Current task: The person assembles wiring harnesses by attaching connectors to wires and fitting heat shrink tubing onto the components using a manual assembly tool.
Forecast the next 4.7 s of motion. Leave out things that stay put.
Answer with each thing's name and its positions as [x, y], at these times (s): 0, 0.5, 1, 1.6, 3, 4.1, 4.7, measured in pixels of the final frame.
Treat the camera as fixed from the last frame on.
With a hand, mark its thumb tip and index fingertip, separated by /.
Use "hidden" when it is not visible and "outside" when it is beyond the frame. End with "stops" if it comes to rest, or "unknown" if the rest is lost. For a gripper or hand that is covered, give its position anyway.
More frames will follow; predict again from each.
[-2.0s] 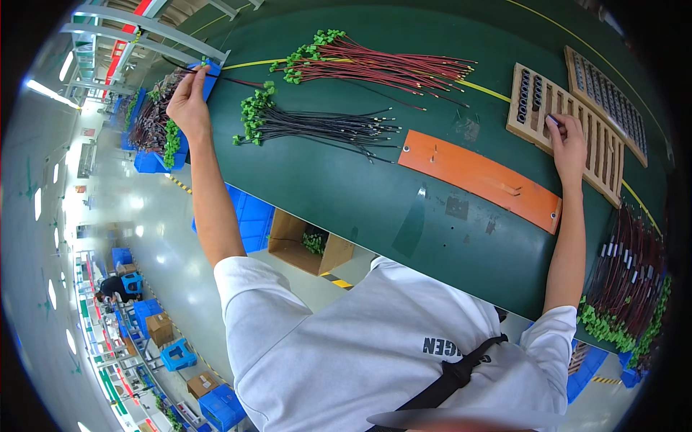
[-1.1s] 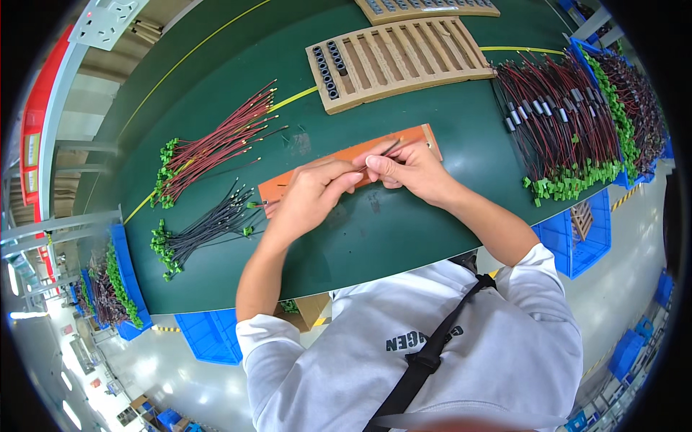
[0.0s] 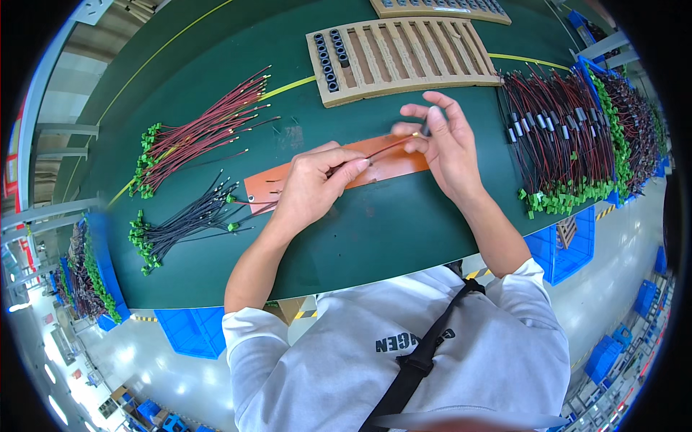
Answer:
red and black wire pair with green connectors: [335, 170] [332, 163] [334, 166] [336, 176] [334, 154] [336, 156] [339, 157]
dark gray cylindrical sleeve: [426, 127] [417, 121] [416, 122] [384, 157] [305, 173] stops
left hand: [361, 166]/[363, 160] [356, 160]/[357, 152] [360, 162]/[362, 156] [365, 171]/[366, 162] [268, 195]/[270, 179] [273, 196]/[264, 180] [273, 203]/[266, 191]
right hand: [432, 113]/[422, 100] [426, 117]/[418, 108] [428, 117]/[420, 109] [394, 148]/[370, 151] [308, 164]/[294, 164] stops

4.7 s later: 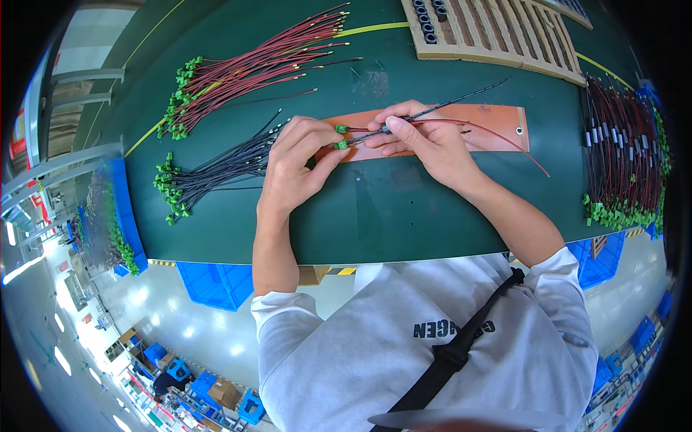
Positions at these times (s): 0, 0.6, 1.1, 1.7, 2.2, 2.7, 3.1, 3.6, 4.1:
red and black wire pair with green connectors: [430, 117] [432, 122] [386, 126] [338, 115] [337, 117] [353, 79] [351, 87] [362, 96] [363, 94]
left hand: [342, 155]/[338, 140] [346, 148]/[335, 118] [357, 134]/[379, 103] [269, 114]/[275, 93] [258, 124]/[259, 101] [343, 126]/[339, 118] [335, 136]/[326, 128] [343, 151]/[334, 147] [352, 151]/[344, 147]
right hand: [393, 119]/[378, 120] [383, 134]/[371, 127] [376, 144]/[379, 136] [380, 145]/[381, 144] [378, 145]/[377, 134] [386, 116]/[384, 122] [388, 111]/[389, 120] stops

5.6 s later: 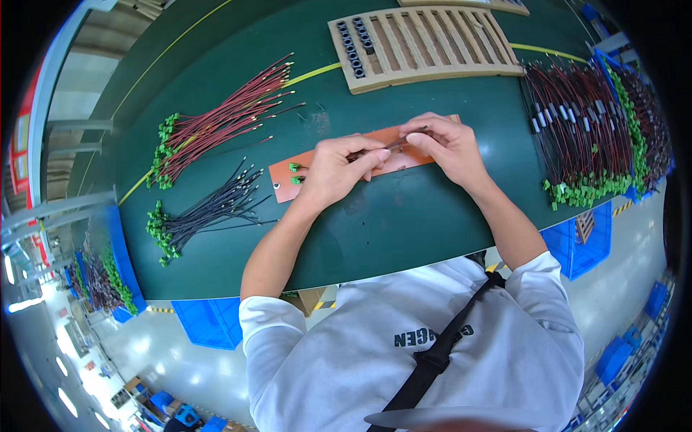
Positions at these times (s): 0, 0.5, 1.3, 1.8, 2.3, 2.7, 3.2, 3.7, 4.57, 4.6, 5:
red and black wire pair with green connectors: [355, 157] [359, 153] [364, 155] [362, 160] [356, 159] [356, 160] [366, 154] [385, 151] [382, 151] [383, 150] [414, 140]
dark gray cylindrical sleeve: hidden hidden hidden hidden [349, 163] [348, 162] [362, 154] [390, 150] [386, 150] [386, 149] hidden
left hand: [383, 154]/[386, 150] [379, 147]/[384, 146] [385, 148]/[389, 150] [365, 128]/[371, 128] [339, 175]/[338, 168] [343, 168]/[337, 164] [356, 161]/[353, 156] [382, 157]/[382, 148] [384, 157]/[380, 132] [384, 157]/[379, 132] [409, 146]/[415, 127]
right hand: [410, 137]/[403, 133] [401, 139]/[398, 139] [400, 140]/[394, 140] [401, 135]/[402, 140] [408, 139]/[418, 140] [411, 139]/[421, 140] [411, 141]/[423, 143] [411, 143]/[421, 144] [431, 126]/[438, 131] [432, 126]/[438, 131] [430, 132]/[434, 134]

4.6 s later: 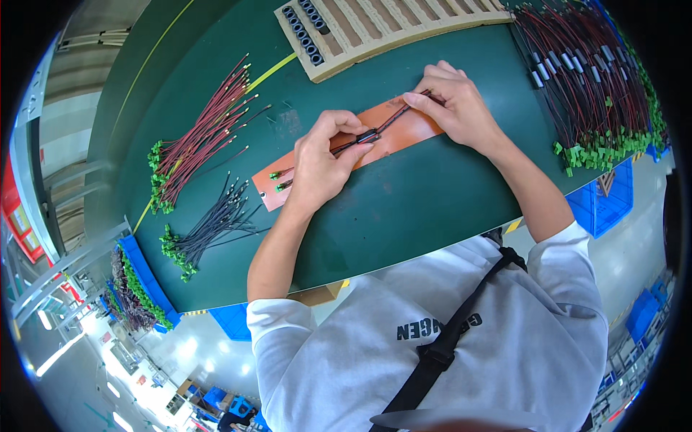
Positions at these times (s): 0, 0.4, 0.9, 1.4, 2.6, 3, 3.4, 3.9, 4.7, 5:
red and black wire pair with green connectors: [363, 138] [395, 122] [407, 110] [417, 109] [366, 141] [372, 134] [375, 132] [371, 138] [277, 139] [362, 165]
dark gray cylindrical sleeve: [368, 136] hidden hidden hidden [370, 139] [369, 138] [370, 136] [365, 140] [278, 155] [359, 178]
left hand: [367, 145]/[355, 120] [389, 131]/[393, 107] [409, 117]/[405, 122] [417, 111]/[411, 120] [371, 149]/[369, 133] [367, 149]/[367, 126] [364, 145]/[364, 123] [363, 147]/[359, 129] [291, 157]/[264, 140] [357, 185]/[350, 159]
right hand: [413, 101]/[423, 104] [412, 108]/[419, 108] [412, 107]/[423, 109] [410, 99]/[431, 108] [405, 89]/[420, 93] [410, 95]/[429, 98] [408, 96]/[432, 101] [415, 97]/[443, 114] [384, 163]/[383, 120] [364, 194]/[348, 187]

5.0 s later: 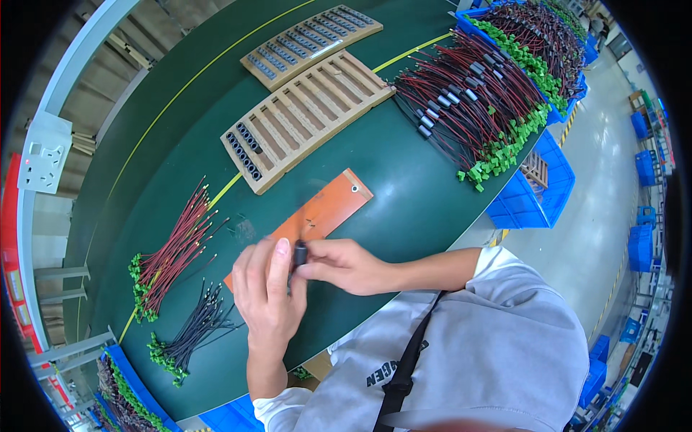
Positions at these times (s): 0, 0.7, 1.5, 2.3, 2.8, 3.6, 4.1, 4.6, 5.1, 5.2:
red and black wire pair with green connectors: [299, 246] [492, 72] hidden hidden hidden hidden hidden hidden hidden hidden
dark gray cylindrical sleeve: [299, 256] [496, 74] hidden hidden hidden hidden hidden hidden hidden hidden
red and black wire pair with green connectors: hidden hidden hidden [183, 324] [110, 352] [110, 358] [211, 253] [287, 250] stops
dark gray cylindrical sleeve: [257, 149] [257, 149] [257, 149] [255, 132] [257, 130] [279, 192] [298, 241] [315, 229] [314, 220] [313, 220]
left hand: [302, 264]/[286, 239] [338, 279]/[350, 259] [235, 284]/[231, 272] [182, 325]/[180, 319] [106, 349]/[101, 345] [104, 361]/[103, 358] [212, 267]/[216, 257] [294, 245]/[304, 245] [295, 242]/[300, 235] [297, 241]/[301, 234]
right hand: [306, 267]/[295, 267] [493, 72]/[498, 68] [258, 132]/[265, 121] [261, 128]/[264, 119] [270, 119]/[269, 111] [310, 374]/[283, 367] [307, 236]/[284, 227] [314, 222]/[295, 210] [317, 216]/[302, 175] [317, 216]/[300, 175]

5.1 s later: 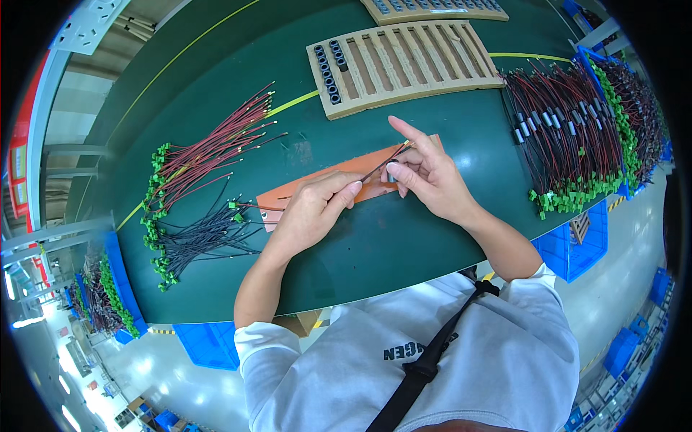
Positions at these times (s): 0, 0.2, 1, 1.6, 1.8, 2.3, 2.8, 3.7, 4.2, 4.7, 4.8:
red and black wire pair with green connectors: [337, 192] [337, 191] [337, 187] [362, 149] [368, 153] [361, 151] [348, 161] stops
dark gray cylindrical sleeve: [391, 173] [391, 172] [410, 136] [431, 122] [424, 129] [332, 169] [333, 172] stops
left hand: [357, 186]/[362, 181] [359, 185]/[364, 179] [354, 181]/[356, 175] [308, 179]/[308, 176] [305, 188]/[305, 189] [286, 218]/[275, 189] [274, 211]/[274, 192] [279, 203]/[277, 193] [291, 222]/[280, 211] [281, 213]/[276, 202] [282, 213]/[276, 205]
right hand: [392, 169]/[390, 120] [392, 169]/[389, 119] [425, 131]/[409, 121] [442, 116]/[421, 113] [435, 123]/[415, 118] [336, 167]/[324, 163] [334, 169]/[323, 166] stops

